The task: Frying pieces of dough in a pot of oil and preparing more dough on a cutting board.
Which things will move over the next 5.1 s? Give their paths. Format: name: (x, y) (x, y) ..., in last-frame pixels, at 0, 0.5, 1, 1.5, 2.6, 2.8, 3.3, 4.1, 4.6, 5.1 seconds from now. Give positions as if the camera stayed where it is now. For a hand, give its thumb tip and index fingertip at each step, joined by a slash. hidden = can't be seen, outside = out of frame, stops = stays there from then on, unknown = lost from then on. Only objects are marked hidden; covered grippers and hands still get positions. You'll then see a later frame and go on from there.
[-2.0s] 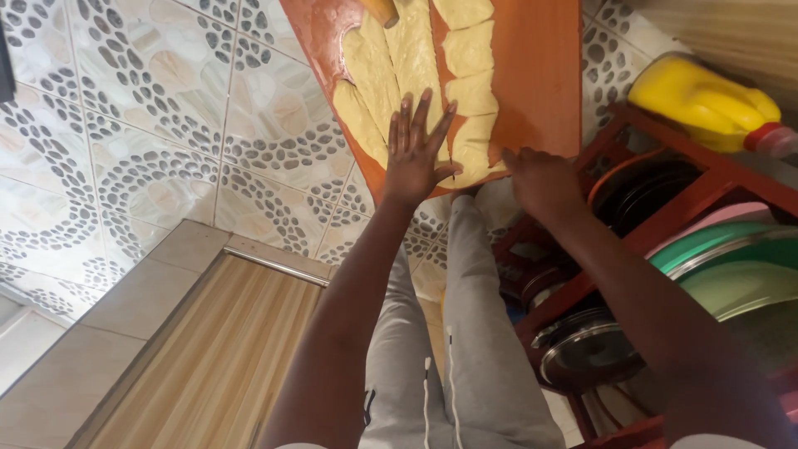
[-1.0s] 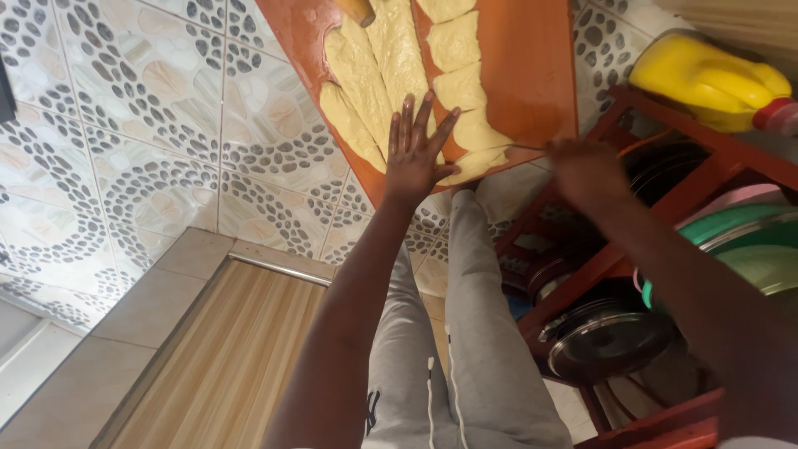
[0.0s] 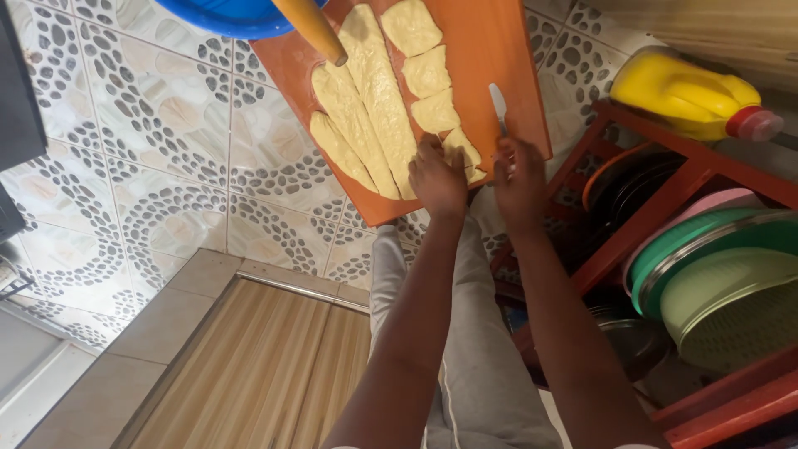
squarish dough piece: (461, 147) (465, 157) (476, 173) (601, 300) outside outside hidden hidden hidden hidden
rounded square dough piece: (410, 26) (410, 26) (410, 26) (410, 26) (410, 26) (410, 26) (410, 26) (426, 22) (472, 9) (715, 406)
left hand: (462, 152)/(442, 150) (466, 162)/(460, 156) (454, 165)/(446, 143) (569, 321)/(576, 289) outside (585, 373)/(586, 322) (426, 197)/(410, 176) (418, 57)/(409, 55) (480, 30)/(465, 11) (688, 389)/(681, 346)
right hand: (498, 155)/(502, 138) (473, 168)/(467, 123) (489, 184)/(497, 145) (638, 404)/(710, 370) outside outside outside/(755, 191) outside (477, 26)/outside (706, 385)/(716, 343)

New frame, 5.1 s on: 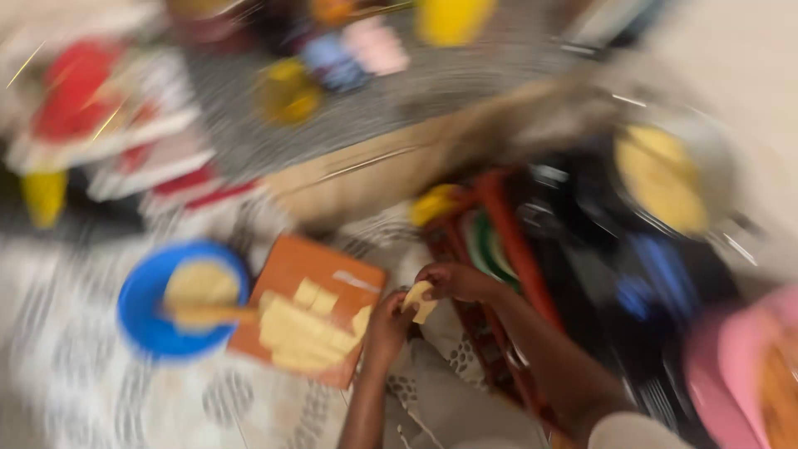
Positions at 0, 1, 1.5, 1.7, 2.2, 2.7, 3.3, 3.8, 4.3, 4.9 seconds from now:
rounded square dough piece: (419, 301) (677, 157) hidden hidden hidden hidden hidden hidden hidden hidden
square dough piece: (307, 293) (307, 293) (307, 293) (307, 293) (303, 288) (307, 288) (276, 302) (294, 361) (345, 321) (421, 276)
small square dough piece: (324, 303) (324, 303) (324, 303) (324, 303) (319, 300) (323, 307) (320, 304) (421, 255) (700, 164) hidden
left hand: (418, 304)/(414, 295) (358, 325)/(356, 318) (352, 358)/(345, 353) (337, 347)/(327, 343) (312, 292)/(296, 286) (313, 292)/(308, 287) (282, 308)/(274, 306) (301, 369)/(298, 366) (339, 323)/(326, 315) (408, 287)/(399, 276)
right hand: (423, 298)/(416, 285) (693, 156)/(691, 145) (477, 227)/(467, 216) (359, 292)/(355, 275) (323, 307)/(328, 296) (326, 311)/(330, 304) (317, 303)/(320, 295) (425, 255)/(421, 250) (695, 163)/(692, 153) (729, 170)/(735, 155)

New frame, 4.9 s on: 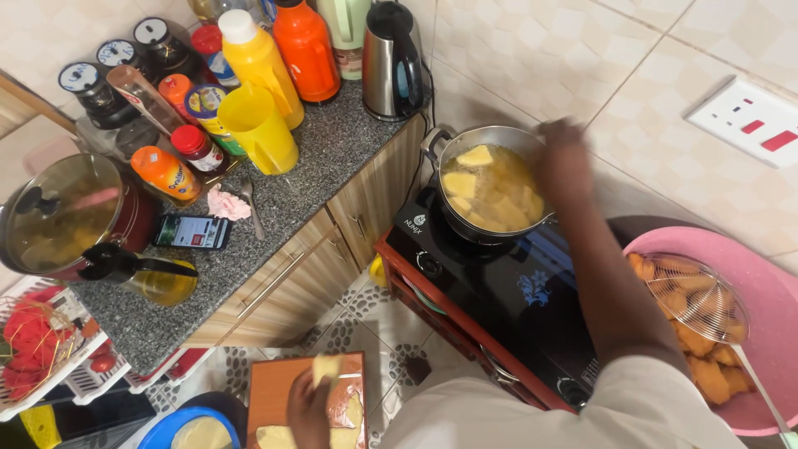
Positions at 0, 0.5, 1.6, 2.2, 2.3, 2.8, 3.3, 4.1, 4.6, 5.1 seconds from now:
square dough piece: (325, 368) (418, 311) hidden hidden hidden hidden hidden hidden hidden hidden
small tapered dough piece: (354, 409) (354, 409) (354, 409) (354, 409) (354, 409) (354, 409) (347, 403) (357, 406) (370, 410) (372, 419)
left hand: (328, 379)/(321, 370) (409, 303)/(406, 295) (302, 418)/(298, 405) outside outside (353, 417)/(346, 415) (351, 414)/(341, 410) (375, 410)/(380, 407) (367, 416)/(367, 406) (368, 417)/(370, 414)
right hand: (544, 156)/(540, 143) (417, 307)/(406, 298) (483, 123)/(487, 120) (344, 373)/(345, 364) (350, 379)/(350, 370) (337, 370)/(334, 364) (354, 394)/(345, 389) (367, 402)/(347, 400) (357, 415)/(360, 402) (352, 425)/(356, 424)

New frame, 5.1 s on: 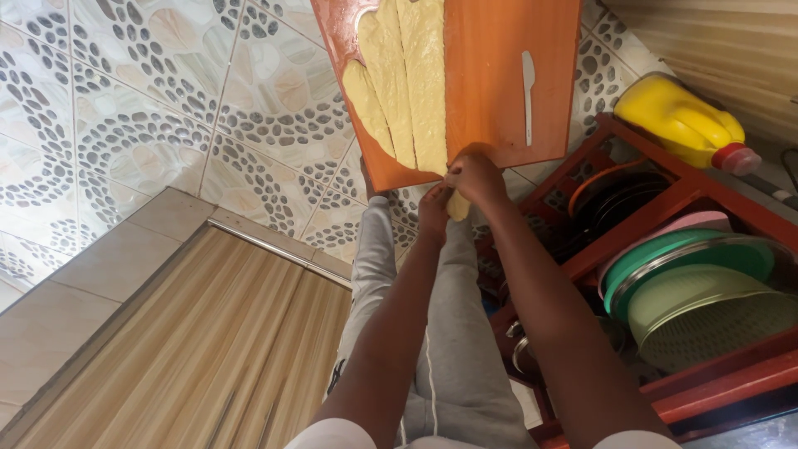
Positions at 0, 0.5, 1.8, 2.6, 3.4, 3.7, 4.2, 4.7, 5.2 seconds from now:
small silver table knife: (527, 96) (527, 96) (527, 96) (527, 96) (527, 96) (527, 96) (527, 96) (527, 96) (524, 58)
small tapered dough piece: (458, 203) (447, 216) hidden hidden outside outside hidden hidden hidden
left hand: (453, 183)/(454, 179) (438, 205)/(442, 193) unknown
right hand: (448, 176)/(453, 186) (464, 173)/(460, 173) unknown

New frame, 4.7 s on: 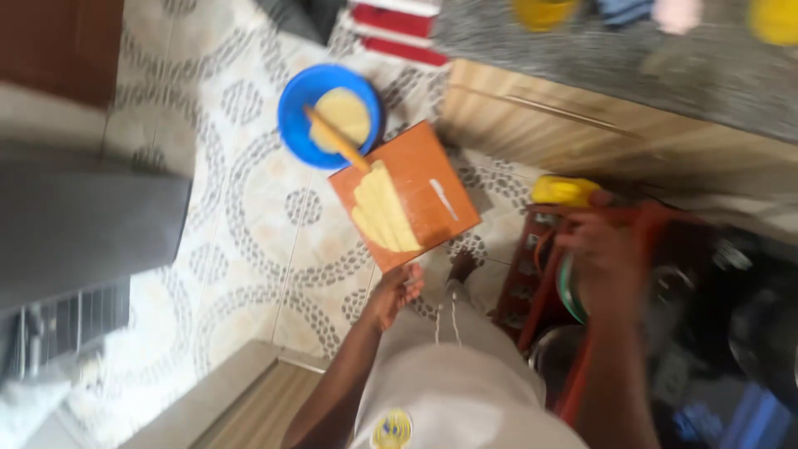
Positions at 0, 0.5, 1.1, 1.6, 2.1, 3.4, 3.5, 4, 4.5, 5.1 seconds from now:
small silver table knife: (443, 198) (445, 193) (394, 184) (386, 180) (443, 141) hidden hidden (400, 211) (402, 214) hidden
left hand: (406, 265)/(417, 265) (369, 299)/(375, 295) (378, 204)/(366, 189) (382, 185)/(373, 169) (385, 186)/(372, 169) (379, 202)/(372, 182) (380, 204)/(372, 183) (398, 219)/(386, 194) (395, 219)/(388, 199) (391, 224)/(384, 204)
right hand: (634, 232)/(624, 232) (450, 207)/(457, 203) (415, 187)/(407, 185) (408, 174)/(397, 173) (456, 151)/(450, 147) (491, 162)/(495, 161) (487, 171)/(486, 159) (427, 213)/(413, 209) (428, 215)/(414, 212) (494, 187)/(495, 184)

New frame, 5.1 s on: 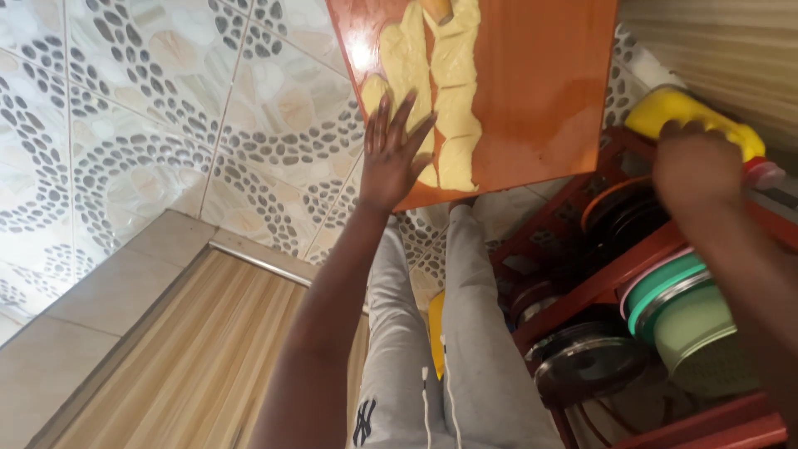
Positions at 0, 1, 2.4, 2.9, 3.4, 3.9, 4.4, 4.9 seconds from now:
small silver table knife: hidden (540, 124) hidden hidden hidden (623, 170) stops
oblong dough piece: (460, 17) (460, 17) outside (524, 68) (617, 122) outside outside outside
left hand: (433, 153)/(435, 114) (429, 173)/(432, 156) (464, 13)/(459, 1) (503, 65)/(499, 41) (537, 44)/(527, 98) outside outside outside
right hand: (662, 142)/(662, 132) (570, 135)/(566, 132) (493, 21)/outside (507, 82)/(509, 65) (633, 112)/(611, 76) outside outside outside

